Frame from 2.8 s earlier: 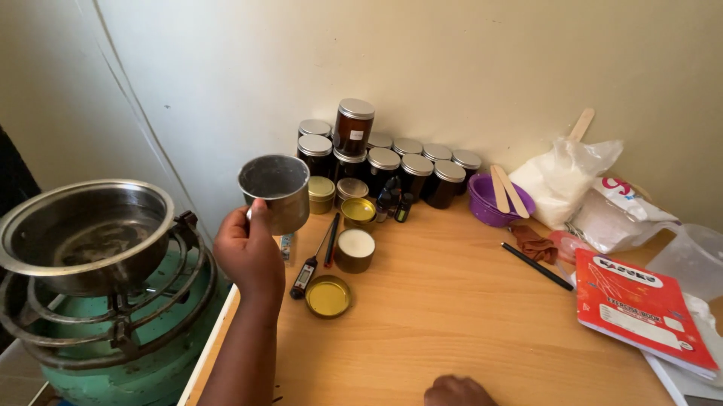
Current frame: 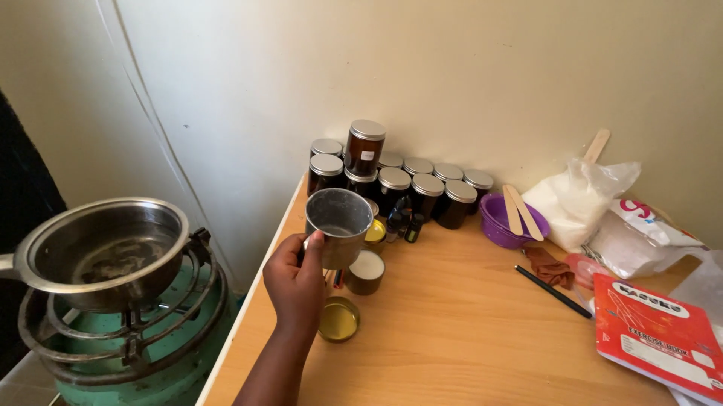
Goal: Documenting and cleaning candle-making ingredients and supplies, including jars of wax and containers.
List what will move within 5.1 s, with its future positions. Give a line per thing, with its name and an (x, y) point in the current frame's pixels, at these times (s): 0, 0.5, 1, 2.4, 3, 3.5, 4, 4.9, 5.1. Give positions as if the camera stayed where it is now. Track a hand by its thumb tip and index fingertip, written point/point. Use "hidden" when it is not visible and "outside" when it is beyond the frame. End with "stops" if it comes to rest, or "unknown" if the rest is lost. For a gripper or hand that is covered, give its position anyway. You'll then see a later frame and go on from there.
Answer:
steel mug: (338, 227) (343, 227) (421, 263) (418, 253) (424, 241) stops
gold tin of white wax: (365, 272) (365, 272) (365, 272) (365, 272) (365, 271) (410, 269) (459, 321) (465, 325) (465, 325)
crumpled white tissue: hidden hidden (537, 353) hidden (536, 242) stops
left hand: (317, 235)/(317, 263) (322, 235)/(326, 259) (389, 267)/(392, 283) (410, 297)/(404, 279) (384, 288)/(345, 240) (420, 300)/(399, 243) (462, 351)/(449, 286) (460, 336)/(461, 320) (456, 335)/(461, 322)

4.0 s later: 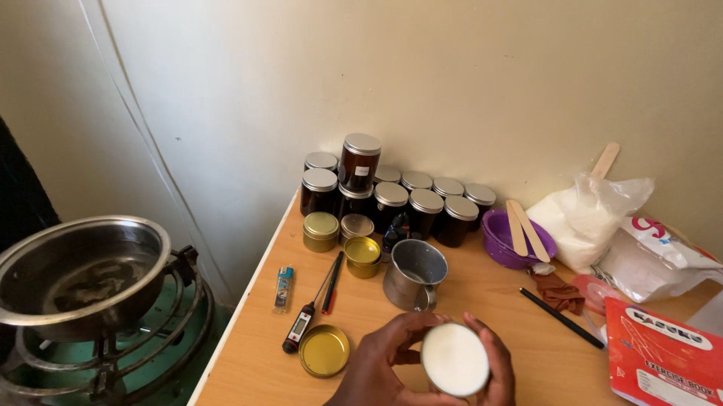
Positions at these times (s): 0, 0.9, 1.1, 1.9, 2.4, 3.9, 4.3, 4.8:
gold tin of white wax: (455, 359) (462, 362) (462, 362) (466, 368) (450, 373) (454, 367) (458, 360) (391, 332)
left hand: (457, 400)/(444, 320) (455, 381)/(457, 361) (450, 379)/(456, 363) outside/(451, 325) (448, 371)/(443, 337) (435, 343)/(444, 338) (431, 333)/(435, 349) (383, 315)/(361, 347)
right hand: (442, 363)/(484, 329) (438, 389)/(480, 329) (443, 389)/(479, 327) (442, 388)/(483, 334) (428, 394)/(467, 337) (435, 384)/(480, 329) (425, 382)/(480, 324) (406, 388)/(429, 333)

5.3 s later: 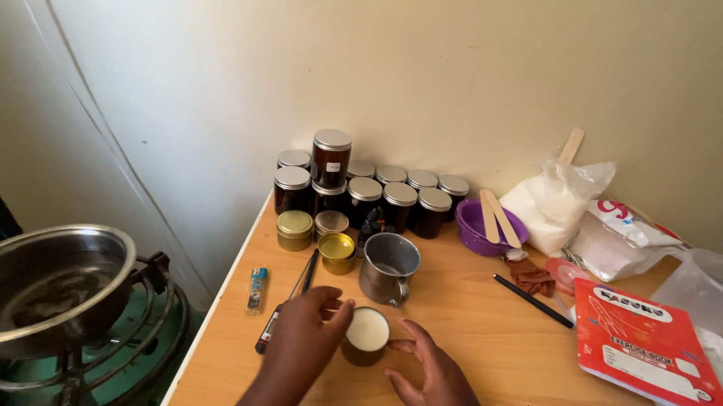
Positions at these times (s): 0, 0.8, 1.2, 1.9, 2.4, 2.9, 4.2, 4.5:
crumpled white tissue: (516, 255) (516, 255) (516, 255) (516, 255) (516, 255) (510, 252) hidden outside
left hand: (351, 303)/(340, 322) (339, 312)/(347, 303) (401, 338)/(412, 342) (340, 291)/(319, 253) (327, 287)/(324, 334) (334, 289)/(332, 332) (338, 300)/(329, 346) (341, 302)/(331, 348)
right hand: (386, 374)/(401, 321) (401, 357)/(405, 360) (430, 339)/(425, 317) (532, 306)/(529, 291) (516, 271)/(519, 285) (506, 254)/(525, 252) unknown

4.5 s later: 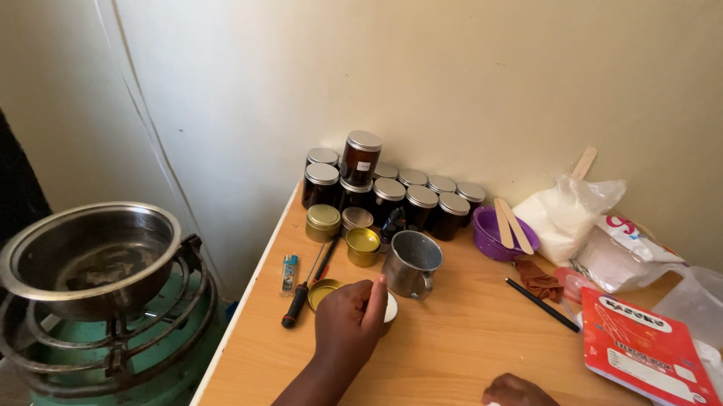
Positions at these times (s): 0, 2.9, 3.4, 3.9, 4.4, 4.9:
crumpled white tissue: (493, 404) hidden (450, 342) (450, 239) hidden hidden
left hand: (381, 282)/(369, 323) (393, 280)/(376, 314) (383, 276)/(370, 313) (383, 276)/(371, 312) (388, 283)/(390, 277) (390, 285)/(390, 313)

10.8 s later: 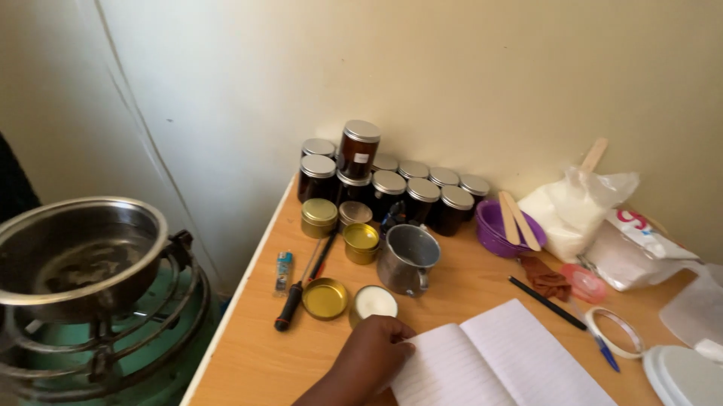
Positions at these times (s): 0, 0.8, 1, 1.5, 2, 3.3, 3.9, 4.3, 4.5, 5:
red exercise book: (491, 363) (497, 365) (499, 367) (513, 359) (500, 363) (490, 351) stops
blue-capped ballpoint pen: (599, 339) (599, 339) (599, 339) (599, 339) (599, 339) hidden (494, 355) (524, 395) (556, 347) (593, 319)
left hand: (412, 347)/(418, 342) (407, 337)/(419, 349) (422, 350)/(416, 349) (408, 349)/(421, 347) (413, 349)/(423, 334) (441, 285)/(446, 293) (457, 361)/(453, 357) (485, 388)/(468, 380) (508, 353)/(514, 344) (496, 397)/(498, 372)

